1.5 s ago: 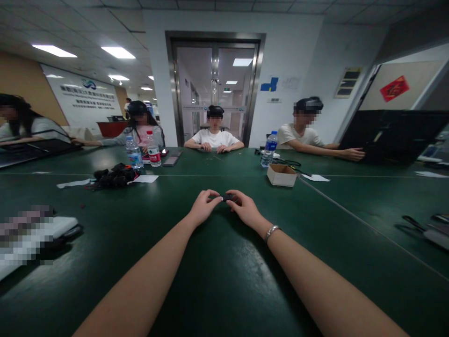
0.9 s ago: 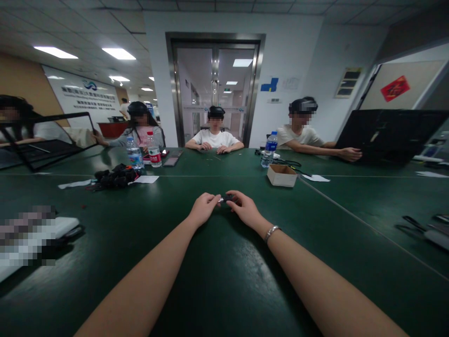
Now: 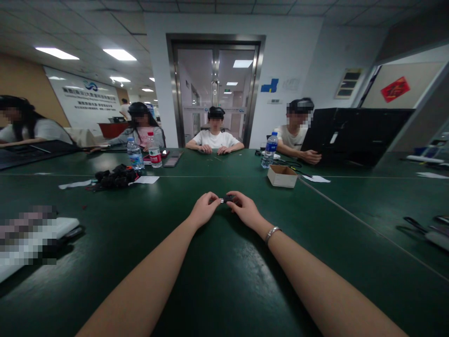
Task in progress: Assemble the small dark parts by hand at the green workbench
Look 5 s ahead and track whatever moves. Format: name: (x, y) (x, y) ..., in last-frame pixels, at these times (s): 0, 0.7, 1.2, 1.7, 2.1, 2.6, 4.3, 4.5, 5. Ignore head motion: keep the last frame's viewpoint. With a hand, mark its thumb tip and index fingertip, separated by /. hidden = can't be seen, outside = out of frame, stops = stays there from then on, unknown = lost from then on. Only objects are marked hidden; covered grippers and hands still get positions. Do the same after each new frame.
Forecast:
small black part with metal tip: (224, 199) (224, 199) (226, 201) (225, 201) (226, 202) (226, 200) hidden hidden (379, 226)
small black assembly with metal end: (67, 241) (67, 241) (67, 241) (67, 241) (67, 241) (67, 241) hidden (78, 233) (103, 224)
right hand: (228, 203)/(226, 195) (227, 206)/(226, 197) (229, 208)/(228, 200) (230, 208)/(228, 199) (229, 208)/(228, 200) (229, 207)/(228, 199) (372, 219)/(372, 228) (372, 220)/(375, 233) (370, 216)/(374, 229)

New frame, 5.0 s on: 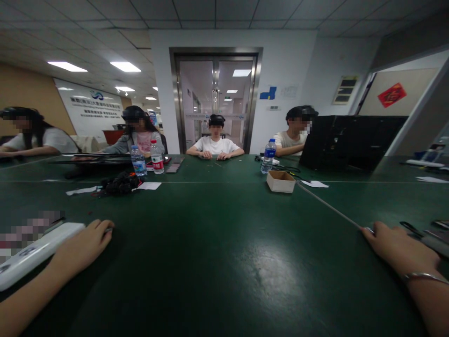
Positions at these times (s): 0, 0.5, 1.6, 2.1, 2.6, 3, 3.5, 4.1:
small black assembly with metal end: (108, 229) (168, 213) (170, 213) (169, 213) (204, 201) (220, 201) (227, 205) (227, 204)
left hand: (106, 232)/(111, 231) (169, 216)/(170, 214) (171, 215)/(173, 214) (172, 214)/(173, 213) (208, 201)/(209, 200) (221, 195)/(220, 195) (226, 205)/(220, 201) (224, 201)/(221, 201)
right hand: (365, 222)/(370, 234) (360, 220)/(371, 236) (364, 227)/(375, 228) (371, 233)/(384, 237) (247, 213)/(247, 210) (221, 210)/(223, 208) (227, 210)/(226, 205) (226, 209)/(225, 204)

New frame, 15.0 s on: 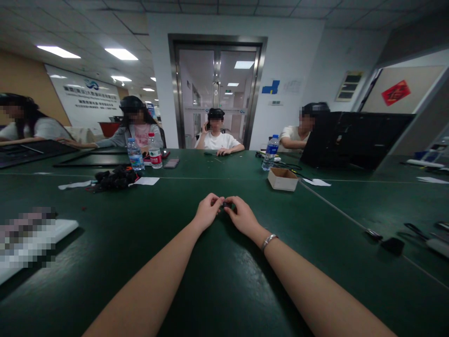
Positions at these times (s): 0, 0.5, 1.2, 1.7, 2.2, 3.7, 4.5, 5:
small black assembly with metal end: (226, 205) (227, 203) (225, 204) (226, 204) (227, 205) (226, 203) (160, 206) (104, 217)
left hand: (224, 198)/(221, 202) (224, 198)/(220, 203) (225, 202)/(222, 204) (224, 202)/(223, 199) (223, 200)/(222, 197) (224, 197)/(223, 198) (163, 207)/(158, 208) (113, 215)/(107, 223)
right hand: (226, 207)/(224, 203) (226, 207)/(224, 202) (225, 209)/(223, 206) (225, 209)/(224, 205) (224, 209)/(223, 205) (224, 207)/(223, 201) (216, 214)/(221, 195) (237, 205)/(238, 194)

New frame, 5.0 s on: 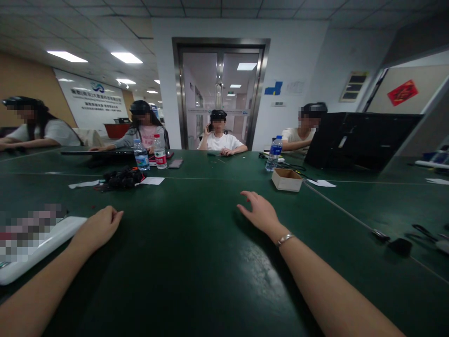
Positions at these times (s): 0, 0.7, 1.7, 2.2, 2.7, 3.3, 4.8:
small black part with metal tip: (380, 235) (370, 226) (226, 213) (227, 212) (227, 211) (220, 210) (226, 207)
black cap-like plastic part: (401, 246) hidden hidden hidden (232, 209) (239, 210) (237, 208)
small black assembly with metal end: (114, 215) (108, 218) (99, 225) (93, 230) stops
left hand: (122, 214)/(116, 222) (113, 218)/(108, 220) (117, 214)/(120, 207) (222, 214)/(226, 206) (228, 218)/(231, 210) (224, 212)/(225, 209) (227, 206)/(227, 207)
right hand: (242, 205)/(243, 195) (360, 221)/(367, 228) (227, 213)/(224, 211) (226, 214)/(223, 208) (232, 215)/(226, 209) (232, 214)/(237, 210) (232, 213)/(228, 207)

